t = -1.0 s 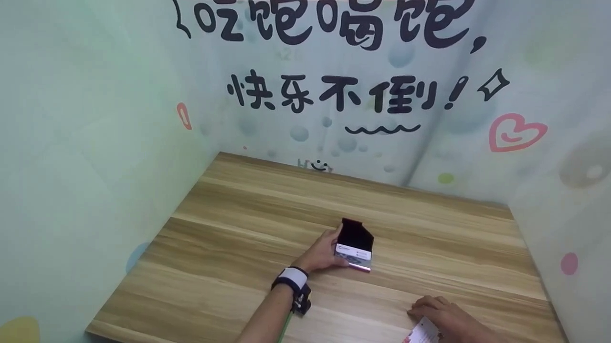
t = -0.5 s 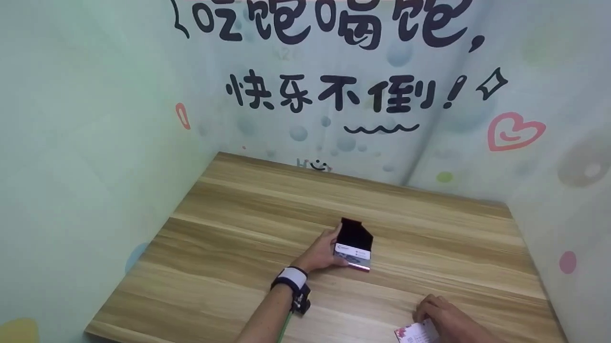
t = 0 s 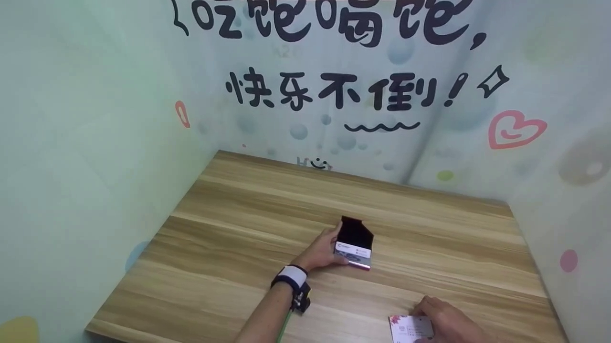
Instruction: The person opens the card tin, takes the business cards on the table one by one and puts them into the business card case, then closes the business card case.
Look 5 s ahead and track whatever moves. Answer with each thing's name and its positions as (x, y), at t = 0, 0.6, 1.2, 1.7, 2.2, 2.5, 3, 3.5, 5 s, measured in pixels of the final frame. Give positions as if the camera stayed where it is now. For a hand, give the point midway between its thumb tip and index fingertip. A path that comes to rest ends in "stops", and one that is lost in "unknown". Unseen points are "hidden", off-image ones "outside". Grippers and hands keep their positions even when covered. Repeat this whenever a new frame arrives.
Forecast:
white business card with red floral corner: (411, 329) (407, 322) (392, 295) (383, 274) (373, 255) (369, 244) (358, 241) (351, 243) (353, 249)
right hand: (409, 324) (406, 316) (395, 289) (387, 267) (376, 249) (372, 241) (363, 238) (357, 239) (367, 228)

